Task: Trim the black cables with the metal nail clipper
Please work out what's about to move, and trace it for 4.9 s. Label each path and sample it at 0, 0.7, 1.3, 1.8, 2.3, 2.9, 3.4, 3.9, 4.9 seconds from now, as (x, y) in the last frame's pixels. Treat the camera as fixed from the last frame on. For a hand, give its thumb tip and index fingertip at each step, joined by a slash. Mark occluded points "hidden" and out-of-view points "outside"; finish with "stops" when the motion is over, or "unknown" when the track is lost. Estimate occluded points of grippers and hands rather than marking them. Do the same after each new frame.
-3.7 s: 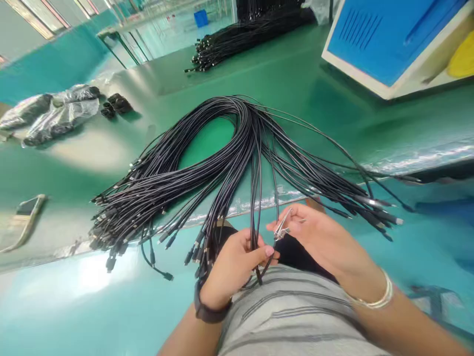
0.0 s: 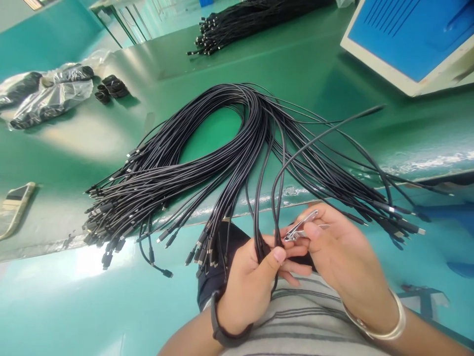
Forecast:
metal nail clipper: (299, 226) (300, 230) (304, 231) (310, 242) (316, 209) (322, 172) (309, 226) (307, 230) (307, 243)
small bunch of black cables: (265, 198) (267, 199) (269, 198) (271, 198) (276, 194) (277, 194) (261, 196) (263, 196) (259, 197)
left hand: (289, 245)/(291, 248) (286, 246)/(281, 255) (285, 250)/(278, 255) (298, 251)/(285, 260) (298, 244)/(297, 260) (306, 259)/(310, 261) (284, 240)/(291, 245) (291, 247)/(293, 249) (297, 251)/(274, 252)
right hand: (304, 219)/(305, 225) (304, 223)/(303, 228) (303, 227)/(304, 231) (313, 242)/(311, 238) unknown

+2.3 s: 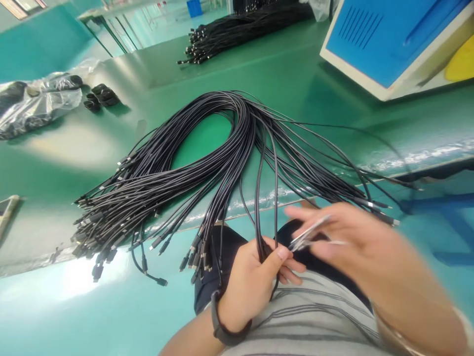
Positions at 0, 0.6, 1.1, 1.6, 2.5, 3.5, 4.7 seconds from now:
metal nail clipper: (300, 208) (304, 173) (295, 224) (294, 228) (293, 240) hidden (289, 233)
small bunch of black cables: (265, 196) (266, 196) (251, 198) (253, 198) (250, 200) (263, 198) (254, 201)
left hand: (287, 243)/(287, 258) (296, 257)/(301, 258) (274, 239)/(282, 244) (280, 245)/(283, 248) (286, 249)/(265, 252) (293, 243)/(291, 255) (285, 248)/(294, 242)

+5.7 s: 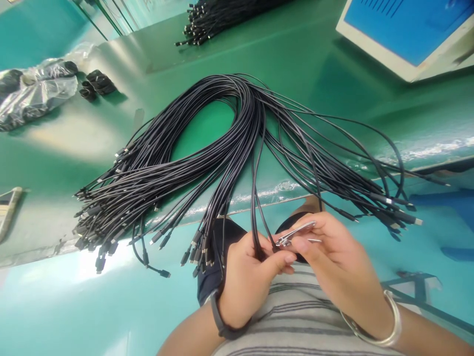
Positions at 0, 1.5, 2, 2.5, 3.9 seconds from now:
metal nail clipper: (295, 235) hidden hidden (279, 229) (292, 240)

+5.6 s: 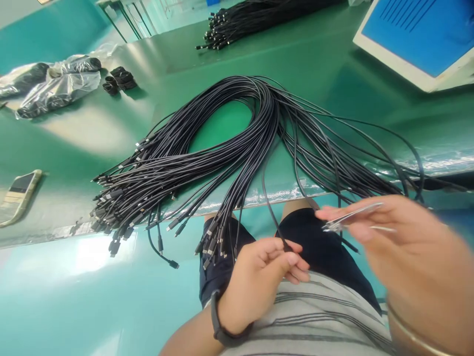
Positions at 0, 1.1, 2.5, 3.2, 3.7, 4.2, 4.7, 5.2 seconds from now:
metal nail clipper: (350, 217) (310, 228) (312, 224) (298, 216) (290, 212) (280, 227) (286, 238) (309, 247)
small bunch of black cables: (266, 194) (267, 197) (294, 199) hidden hidden hidden hidden hidden
small bunch of black cables: hidden (232, 197) (232, 197) (245, 169) (254, 157) (244, 197) (247, 209) (265, 200)
left hand: (300, 253)/(303, 256) (303, 255)/(285, 252) (292, 248)/(305, 243) (242, 191)/(232, 187) (250, 191)/(234, 191) (231, 238)/(218, 260) (268, 258)/(266, 254) (295, 265)/(281, 265)
right hand: (334, 220)/(332, 218) (310, 230)/(311, 227) (314, 221)/(310, 223) unknown

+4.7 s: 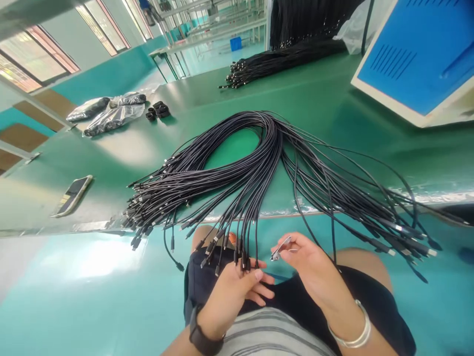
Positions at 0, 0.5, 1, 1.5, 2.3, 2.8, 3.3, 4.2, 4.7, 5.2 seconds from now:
metal nail clipper: (281, 249) (298, 257) (294, 260) (297, 258) (294, 259) (320, 254) (323, 258) (299, 262) (298, 266) (298, 268)
small bunch of black cables: (248, 220) (262, 211) (264, 212) (259, 212) (261, 213) (259, 213) (266, 215) (271, 214) (265, 215) (266, 215)
left hand: (265, 268)/(265, 266) (286, 273)/(274, 273) (285, 275)/(276, 277) (289, 282)/(269, 272) (279, 271)/(289, 276) (281, 279)/(270, 256) (283, 270)/(293, 279) (292, 277)/(293, 284) (295, 284)/(272, 280) (297, 283)/(272, 279)
right hand: (279, 247)/(280, 244) (297, 255)/(299, 255) (289, 259)/(293, 259) (297, 257)/(298, 257) (293, 251)/(295, 257) (317, 253)/(320, 249) (310, 256)/(311, 255) (299, 259)/(300, 263) (300, 263)/(300, 265) (292, 262)/(297, 267)

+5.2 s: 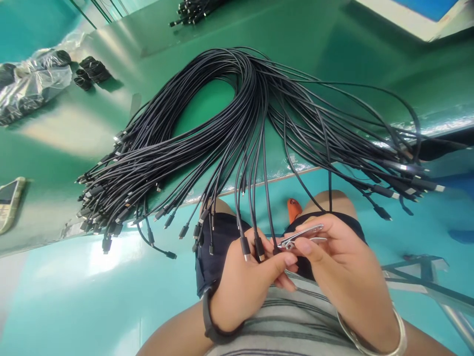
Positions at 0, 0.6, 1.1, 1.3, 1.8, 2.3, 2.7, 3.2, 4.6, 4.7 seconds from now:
metal nail clipper: (298, 237) (302, 230) (298, 227) (297, 225) (299, 225) (297, 221) (293, 224) (297, 221) (303, 227) (299, 226)
left hand: (298, 251)/(269, 251) (290, 249)/(292, 246) (287, 243)/(275, 250) (291, 246)/(274, 250) (295, 248)/(276, 252) (281, 242)/(291, 251) (279, 242)/(289, 253) (284, 245)/(293, 256) (286, 244)/(268, 247) (284, 245)/(268, 249)
right hand: (292, 232)/(297, 236) (304, 229)/(300, 227) unknown

